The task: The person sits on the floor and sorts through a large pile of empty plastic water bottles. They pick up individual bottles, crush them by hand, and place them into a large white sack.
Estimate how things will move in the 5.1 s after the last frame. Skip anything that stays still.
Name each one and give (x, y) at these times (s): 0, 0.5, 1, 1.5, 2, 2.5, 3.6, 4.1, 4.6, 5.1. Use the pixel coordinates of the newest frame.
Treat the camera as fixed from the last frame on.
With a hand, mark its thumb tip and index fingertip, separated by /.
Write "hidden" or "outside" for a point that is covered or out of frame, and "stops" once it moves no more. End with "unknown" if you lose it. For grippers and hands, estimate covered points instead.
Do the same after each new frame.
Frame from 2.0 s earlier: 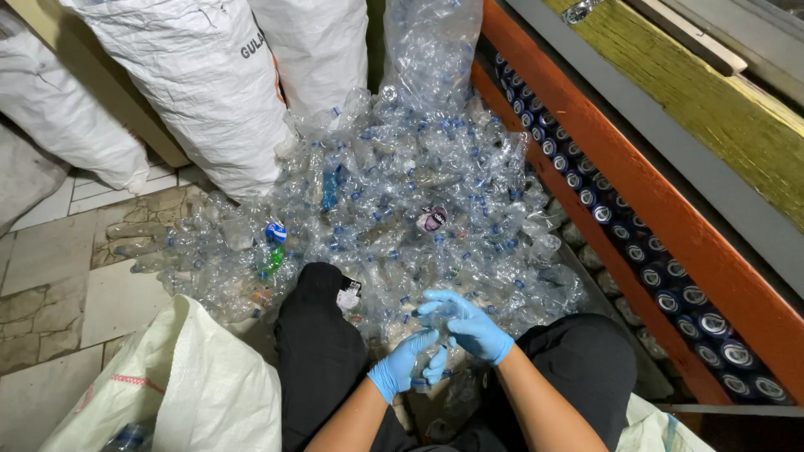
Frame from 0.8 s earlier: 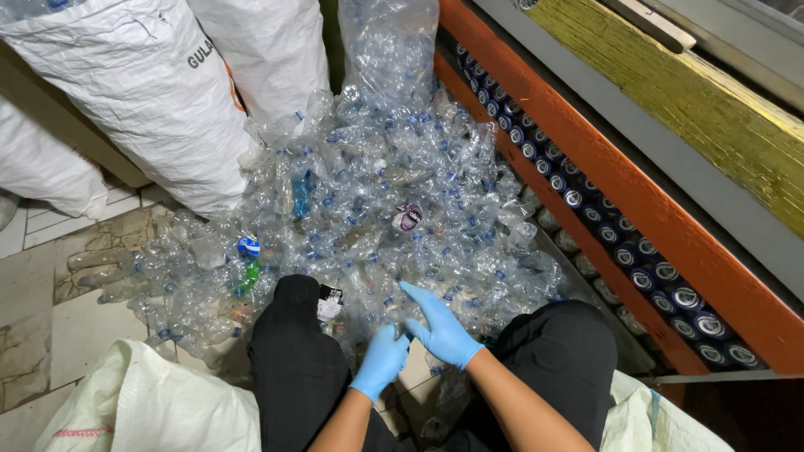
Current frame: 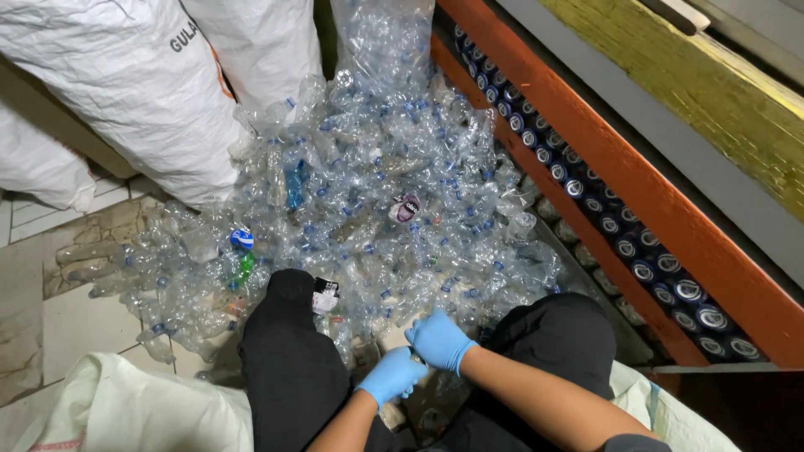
clear plastic bottle: (416, 358) (417, 368) (420, 368) (393, 326) outside hidden hidden hidden hidden hidden
clear plastic bottle with blue neck ring: hidden hidden hidden hidden hidden hidden hidden hidden (494, 197) (408, 289)
left hand: (419, 371)/(419, 376) (417, 382)/(417, 380) (421, 380)/(419, 376) (399, 339)/(392, 344) (290, 384)/(232, 372) outside (372, 287)/(366, 288) (386, 288)/(382, 284) (391, 287)/(386, 283) (405, 280)/(409, 273)
right hand: (417, 346)/(418, 338) (417, 355)/(420, 350) (422, 363)/(426, 354) (432, 306)/(390, 280) (420, 336)/(412, 320) (432, 336)/(428, 321) (431, 356)/(428, 347) (486, 210)/(483, 188) (478, 212)/(479, 210) (395, 294)/(397, 275)

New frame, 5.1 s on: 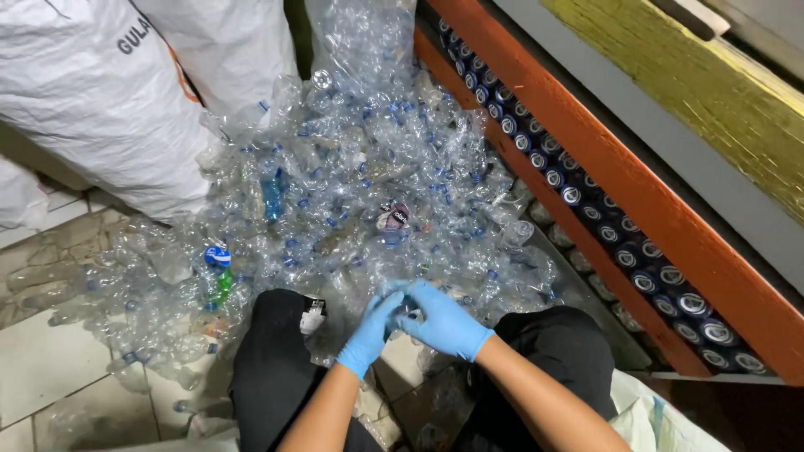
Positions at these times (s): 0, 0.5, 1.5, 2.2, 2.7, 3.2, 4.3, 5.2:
clear plastic bottle with blue neck ring: (404, 308) (411, 379) (404, 378) (405, 351) (398, 350) (399, 353) (415, 375) (383, 366)
left hand: (400, 296)/(404, 288) (411, 387)/(445, 385) (412, 380)/(428, 413) (418, 356)/(421, 358) (412, 359)/(410, 360) (402, 368)/(404, 377) (434, 382)/(435, 387) (413, 394)/(403, 383)
right hand: (392, 318)/(393, 297) (425, 362)/(379, 320) (406, 331)/(366, 315) (384, 330)/(396, 320) (380, 333)/(392, 324) (379, 337)/(393, 325) (387, 311)/(389, 350) (408, 281)/(392, 290)

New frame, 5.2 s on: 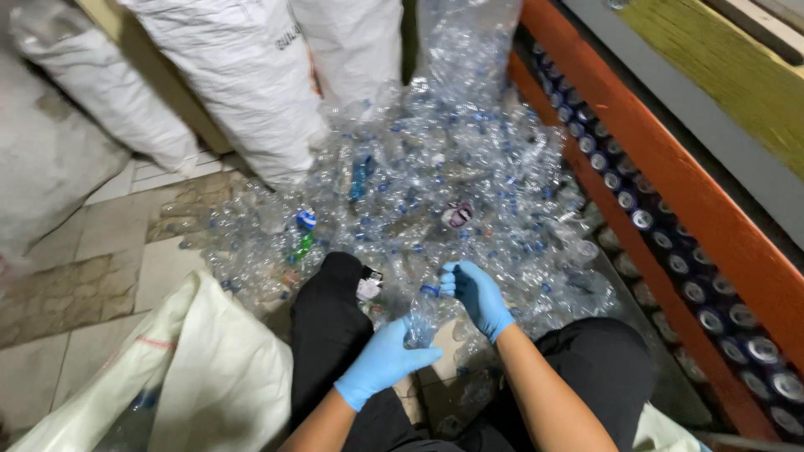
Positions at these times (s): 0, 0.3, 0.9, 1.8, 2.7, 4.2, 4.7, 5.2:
clear plastic bottle with blue neck ring: (422, 320) (321, 358) outside hidden hidden hidden hidden hidden
clear plastic bottle with blue neck ring: hidden hidden hidden hidden (475, 314) (435, 333) (439, 325) (439, 319)
left hand: (442, 347)/(436, 339) (344, 385)/(312, 357) outside (406, 268)/(399, 265) (430, 271)/(420, 266) (458, 358)/(449, 370) (458, 347)/(448, 357) (457, 344)/(454, 345)
right hand: (459, 263)/(443, 269) (439, 277)/(432, 281) (436, 298)/(429, 301) (448, 362)/(452, 354) (474, 291)/(477, 292) (443, 317)/(427, 297) (435, 316)/(432, 310) (425, 301)/(432, 295)

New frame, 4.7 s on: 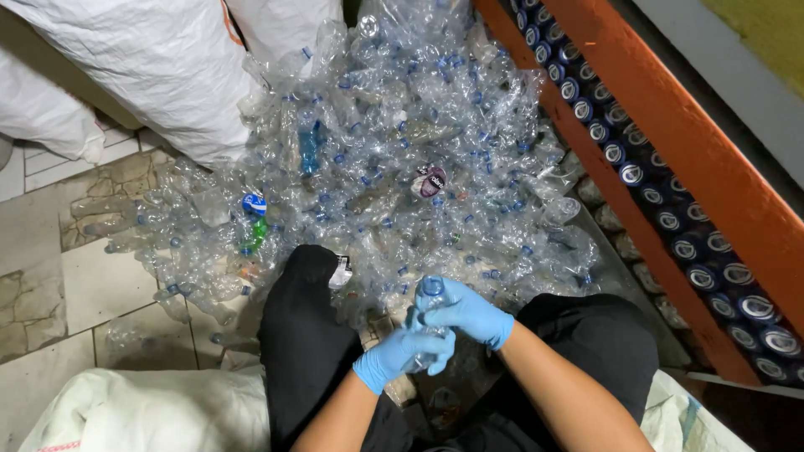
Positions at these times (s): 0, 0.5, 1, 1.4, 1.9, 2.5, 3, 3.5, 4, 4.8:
clear plastic bottle with blue neck ring: (427, 326) (424, 312) (443, 361) (447, 329) (425, 331) (427, 328) (434, 333) (429, 355) (433, 319) (420, 300)
left hand: (451, 348)/(441, 359) (447, 337)/(444, 338) (443, 384)/(451, 401) (462, 345)/(459, 362) (463, 351)/(456, 349) (464, 356)/(461, 333) (459, 368)/(460, 332) (431, 386)/(443, 386) (441, 329)/(452, 327) (437, 309)/(432, 302)
right hand: (422, 320)/(416, 310) (406, 294)/(414, 285) (453, 342)/(450, 335) (437, 309)/(442, 302) (419, 315)/(417, 303) (426, 316)/(425, 305) (412, 312)/(410, 301) (444, 334)/(417, 325) (436, 277)/(423, 269) (410, 287)/(423, 267)

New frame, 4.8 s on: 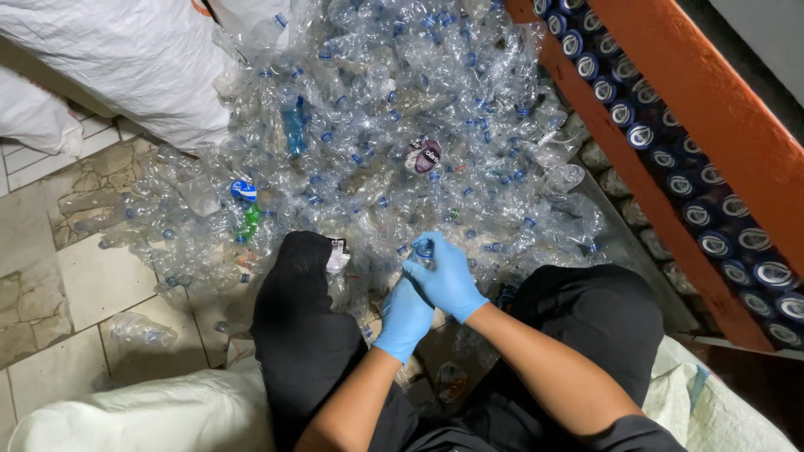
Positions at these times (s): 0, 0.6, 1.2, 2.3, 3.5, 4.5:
clear plastic bottle with blue neck ring: (418, 279) (321, 361) outside outside hidden hidden
clear plastic bottle with blue neck ring: hidden hidden hidden hidden (453, 268) (443, 378)
left hand: (436, 289)/(431, 281) (320, 392)/(295, 363) outside (381, 234)/(373, 219) (403, 250)/(395, 244) (420, 397)/(451, 403)
right hand: (406, 268)/(418, 247) (412, 241)/(403, 241) (423, 243)/(417, 247) (465, 271)/(472, 242) (457, 244)/(463, 247) (478, 357)/(413, 310)

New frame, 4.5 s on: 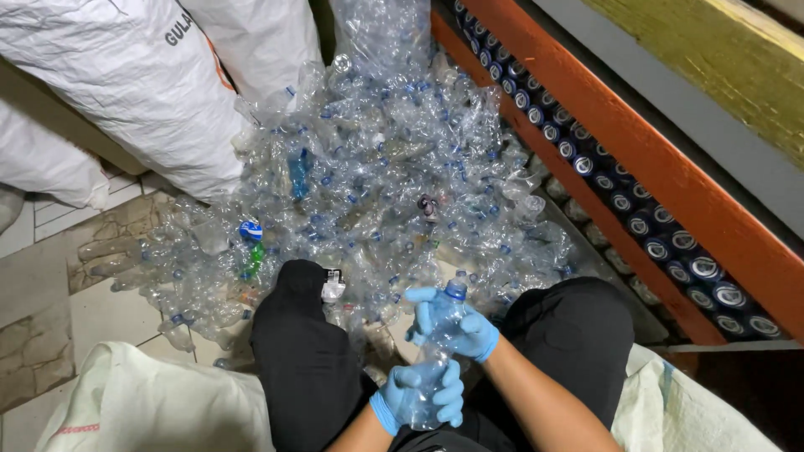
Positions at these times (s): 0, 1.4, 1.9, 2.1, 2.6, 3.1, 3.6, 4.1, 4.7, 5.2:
clear plastic bottle with blue neck ring: (435, 354) (435, 360) (431, 334) (429, 338) (438, 374) (445, 342) (443, 336) (425, 333) (438, 388) (435, 341)
left hand: (416, 379)/(444, 383) (440, 390)/(455, 394) (438, 352)/(443, 352) (442, 358)/(445, 364) (444, 398)/(445, 419) (445, 380)/(449, 385) (464, 359)/(464, 371) (442, 351)/(447, 342) (441, 397)/(460, 411) (451, 370)/(444, 373)
right hand: (461, 325)/(407, 296) (432, 311)/(431, 322) (403, 297)/(420, 306) (399, 300)/(415, 308) (452, 339)/(430, 344) (436, 296)/(439, 306) (418, 297)/(427, 303) (405, 307)/(417, 311) (468, 364)/(444, 369) (417, 321)/(419, 315)

